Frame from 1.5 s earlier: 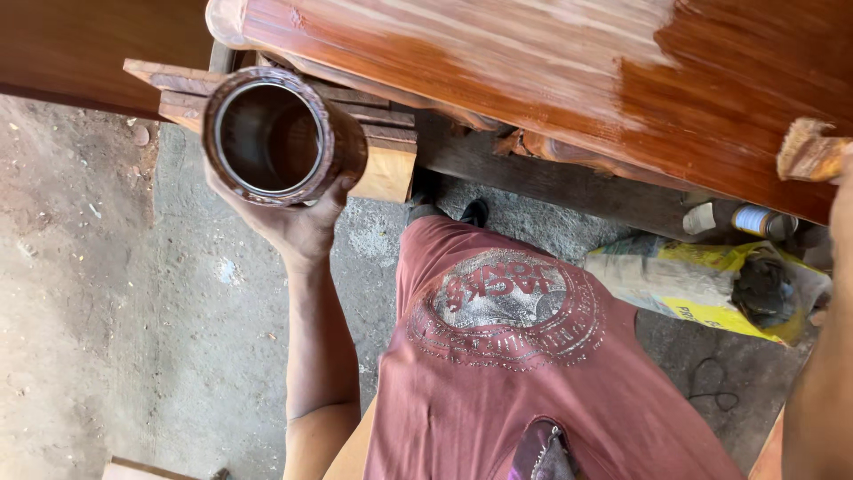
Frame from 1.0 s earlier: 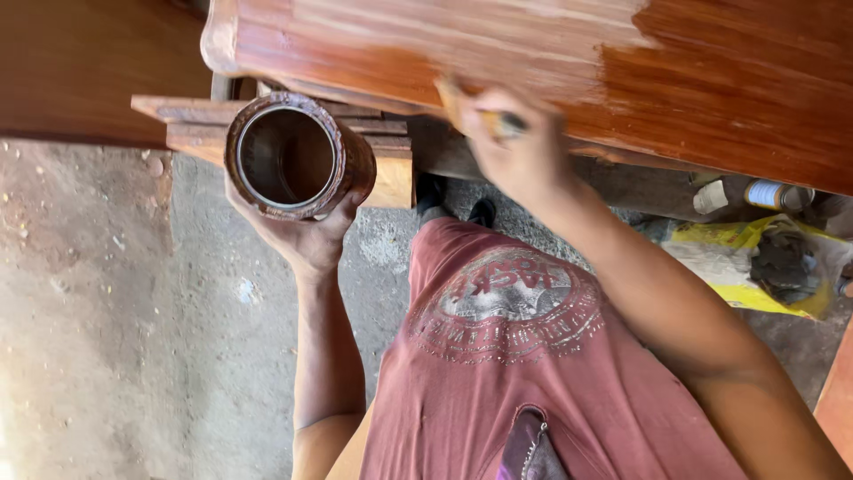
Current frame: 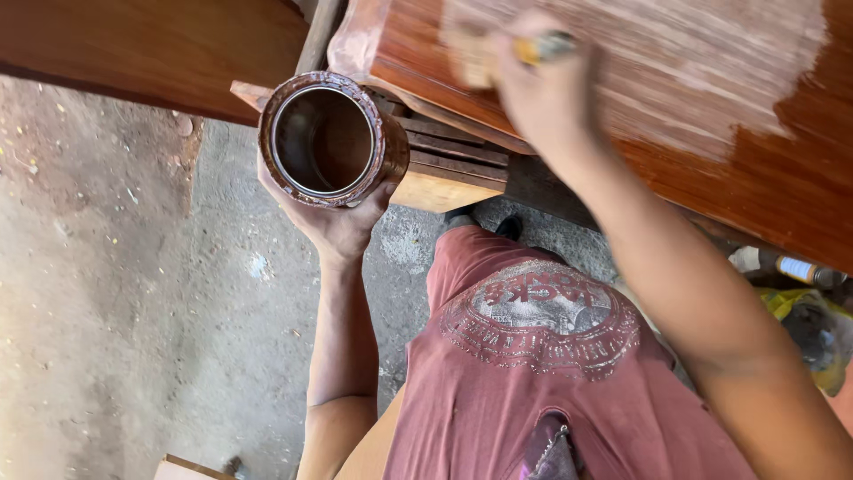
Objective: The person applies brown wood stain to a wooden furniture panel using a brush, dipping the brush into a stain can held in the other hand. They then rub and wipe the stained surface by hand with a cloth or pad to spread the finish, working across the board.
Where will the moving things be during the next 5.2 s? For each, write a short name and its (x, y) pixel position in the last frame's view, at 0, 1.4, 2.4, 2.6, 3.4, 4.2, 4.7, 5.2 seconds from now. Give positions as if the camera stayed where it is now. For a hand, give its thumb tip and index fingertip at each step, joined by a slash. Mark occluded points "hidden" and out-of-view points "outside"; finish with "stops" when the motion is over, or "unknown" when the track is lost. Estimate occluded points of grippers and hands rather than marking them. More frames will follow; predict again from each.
metal can of brown stain: (331, 140) (582, 127) (542, 91) (479, 67) (329, 79) (340, 87) (342, 86) (323, 93)
yellow-handled paintbrush: (513, 53) (825, 239) outside (748, 149) (457, 49) outside (813, 82) (438, 12)
left hand: (397, 183)/(278, 136) (570, 188)/(535, 69) (553, 165)/(475, 48) (516, 154)/(409, 37) (398, 147)/(255, 76) (410, 151)/(272, 85) (409, 148)/(278, 74) (390, 153)/(262, 93)
right hand: (498, 35)/(504, 43) (817, 230)/(851, 218) outside (726, 125)/(739, 123) (456, 49)/(466, 55) outside (781, 73)/(778, 92) (443, 1)/(450, 5)

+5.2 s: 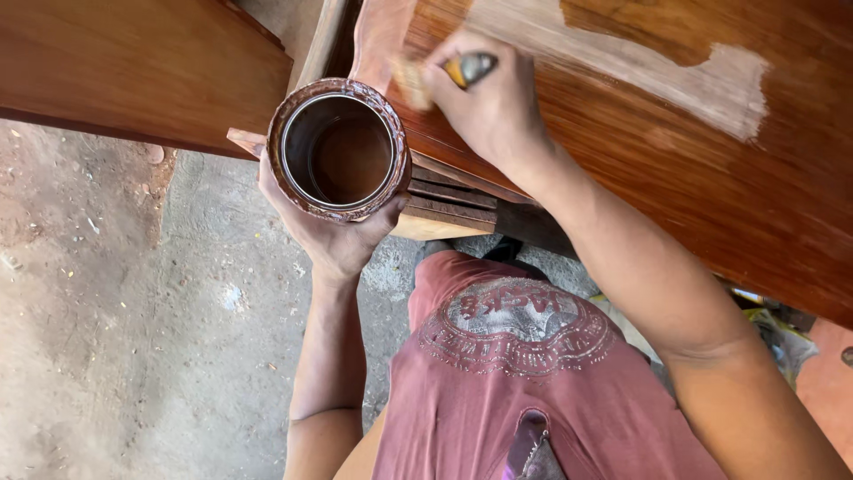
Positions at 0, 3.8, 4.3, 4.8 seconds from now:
metal can of brown stain: (339, 149) (343, 161) (351, 150) (369, 138)
yellow-handled paintbrush: (446, 75) hidden hidden outside
left hand: (404, 205)/(277, 148) (407, 201)/(283, 153) (412, 199)/(293, 148) (430, 185)/(311, 125)

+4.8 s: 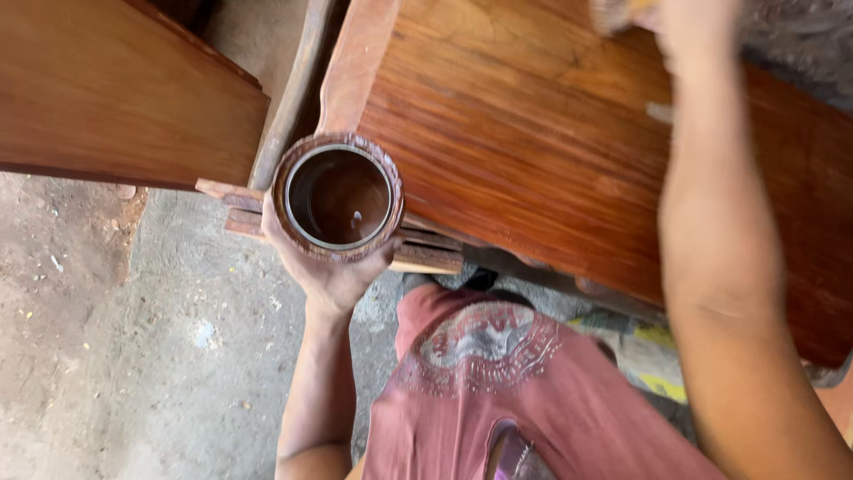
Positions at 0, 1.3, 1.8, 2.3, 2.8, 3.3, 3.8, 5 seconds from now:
metal can of brown stain: (339, 196) (432, 186) (382, 200) (324, 243) (340, 232) (475, 183) (749, 322) (674, 300)
yellow-handled paintbrush: (629, 11) (642, 164) (521, 174) (489, 193) (451, 217) (823, 365) outside (746, 401)
left hand: (399, 239)/(281, 185) (424, 234)/(323, 152) (400, 239)/(289, 172) (380, 265)/(262, 224) (368, 262)/(240, 216) (431, 228)/(336, 145) (613, 332)/(582, 216) (636, 318)/(631, 280)
right hand: (695, 1)/outside (656, 165)/(656, 168) (501, 185)/(509, 184) unknown

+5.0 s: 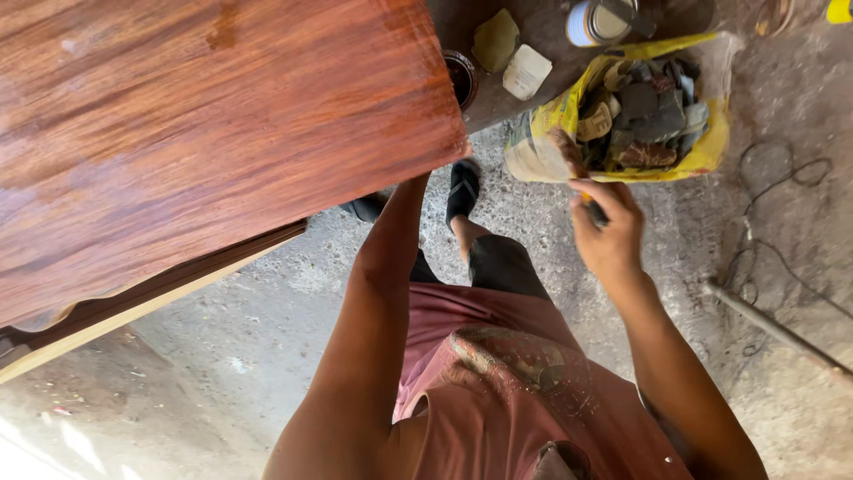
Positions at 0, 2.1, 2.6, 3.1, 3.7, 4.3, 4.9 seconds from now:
metal can of brown stain: (457, 80) (438, 92) stops
yellow-handled paintbrush: (581, 180) (437, 108) stops
large reddish wooden panel: (187, 127) outside outside outside (55, 98) (69, 139) (69, 139)
right hand: (570, 200)/(572, 180) outside outside outside outside (684, 158)/(684, 171) (475, 101)/(532, 36)

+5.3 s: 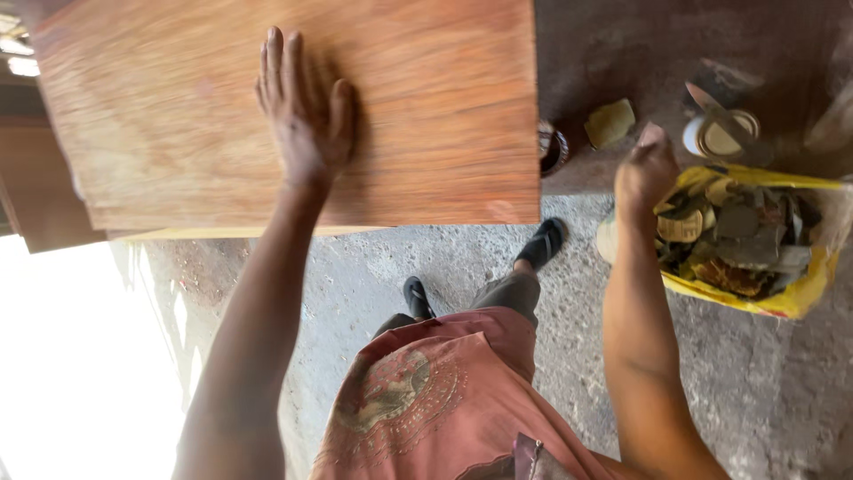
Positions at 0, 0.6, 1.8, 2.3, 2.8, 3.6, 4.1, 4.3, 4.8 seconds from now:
small folded sanding pad: (650, 137) (561, 168) (559, 183) (537, 187) (550, 166) (727, 224) (598, 175) (559, 160) (565, 179)
left hand: (339, 77)/(292, 32) (350, 159)/(331, 96) (326, 109)/(316, 40) (364, 106)/(344, 39) (396, 105)/(373, 29) (388, 118)/(362, 39) (380, 124)/(355, 48) stops
right hand: (645, 122)/(641, 123) (529, 197)/(530, 196) (504, 182)/(508, 175) (476, 196)/(464, 186) (479, 180)/(479, 176) (623, 214)/(625, 195) (575, 192)/(565, 194) (513, 196)/(511, 194) (516, 195)/(519, 191)

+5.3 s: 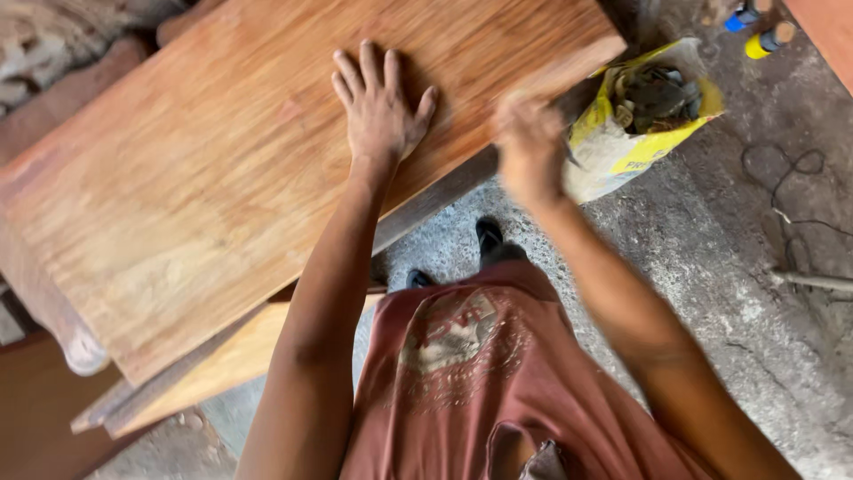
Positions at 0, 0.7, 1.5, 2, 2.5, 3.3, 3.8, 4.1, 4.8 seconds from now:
small folded sanding pad: (517, 101) (440, 162) (274, 265) (282, 277) (239, 246) (164, 304) (194, 281) (172, 294) (130, 326)
left hand: (432, 86)/(388, 47) (444, 195)/(421, 163) (298, 274)/(267, 243) (299, 281)/(264, 283) (239, 258)/(202, 254) (184, 302)/(156, 303) (192, 300)/(157, 304) (175, 304)/(141, 311) (172, 316)/(138, 310)
right hand: (506, 124)/(498, 130) (447, 169)/(442, 161) (298, 144)/(265, 109) (320, 120)/(289, 88) (164, 254)/(113, 213) (179, 243)/(126, 201) (176, 245)/(124, 205) (178, 246)/(126, 205) (177, 243)/(129, 200)

